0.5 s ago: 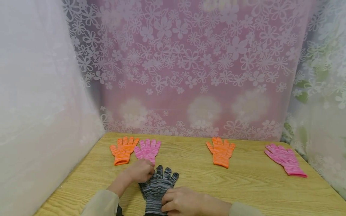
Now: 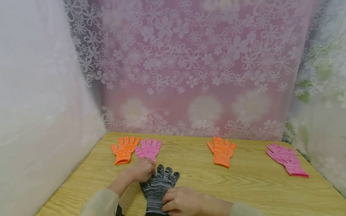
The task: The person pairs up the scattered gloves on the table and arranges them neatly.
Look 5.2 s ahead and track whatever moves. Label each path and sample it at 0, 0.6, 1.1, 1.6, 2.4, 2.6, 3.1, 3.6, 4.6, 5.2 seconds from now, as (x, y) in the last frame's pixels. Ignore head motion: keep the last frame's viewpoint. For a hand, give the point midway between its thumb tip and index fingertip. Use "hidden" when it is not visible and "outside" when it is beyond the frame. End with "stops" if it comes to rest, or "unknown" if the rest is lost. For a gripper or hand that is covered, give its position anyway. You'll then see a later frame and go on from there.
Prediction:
left hand: (154, 173) (157, 174) (158, 176) (158, 175) (166, 173) (165, 173) (166, 172) (167, 172) (151, 184) (149, 186)

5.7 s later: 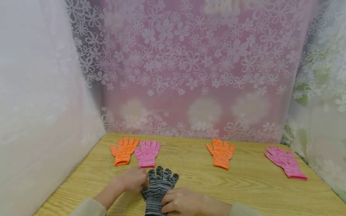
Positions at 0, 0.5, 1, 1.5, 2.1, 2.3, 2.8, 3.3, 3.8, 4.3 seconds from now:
left hand: (147, 186) (160, 185) (166, 189) (168, 190) stops
right hand: (167, 214) (167, 213) (169, 213) (169, 213) (170, 212) (171, 211) (171, 212) (184, 193) (200, 168) (222, 152)

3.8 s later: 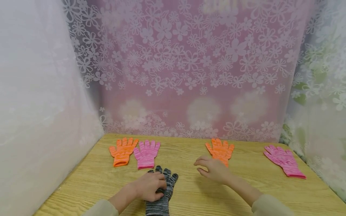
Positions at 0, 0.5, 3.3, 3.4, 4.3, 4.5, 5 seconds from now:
pink knit glove: (285, 161) (285, 161) hidden hidden (271, 147) (264, 146) (246, 151)
left hand: (168, 192) (168, 192) (168, 193) (168, 192) (169, 191) (168, 186) (154, 161)
right hand: (199, 168) (222, 152) unknown

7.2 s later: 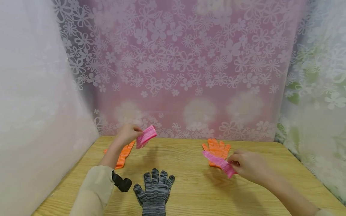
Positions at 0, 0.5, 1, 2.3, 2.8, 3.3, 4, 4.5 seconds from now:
pink knit glove: (222, 164) (208, 172) (200, 183) (199, 190) (200, 192) (202, 198) (202, 198) hidden
pink knit glove: (146, 136) (155, 136) (162, 135) (181, 150) (185, 158) (195, 168) (207, 186) (206, 193)
left hand: (148, 133) (157, 132) (163, 131) (183, 146) (187, 154) (191, 164) (202, 184) (201, 197)
right hand: (232, 164) (219, 171) (210, 186) (202, 204) (208, 215) outside outside outside

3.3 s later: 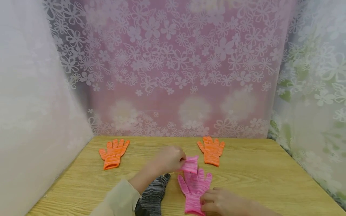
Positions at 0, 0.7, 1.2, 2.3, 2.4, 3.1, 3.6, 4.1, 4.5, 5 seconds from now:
pink knit glove: (189, 166) (200, 183) (199, 190) (198, 188) stops
left hand: (186, 162) (197, 181) (196, 194) (196, 199) (196, 199) (201, 209) stops
right hand: (207, 215) outside (211, 213) outside outside (212, 205) (209, 178) (207, 174) (212, 169) (211, 173)

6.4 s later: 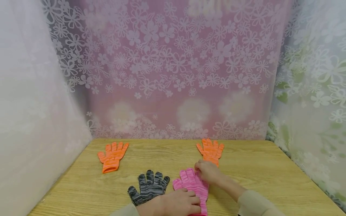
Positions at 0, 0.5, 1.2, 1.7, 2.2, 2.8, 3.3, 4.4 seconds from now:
right hand: (201, 171) (201, 171) (192, 170) (196, 166) (195, 168) (186, 172) stops

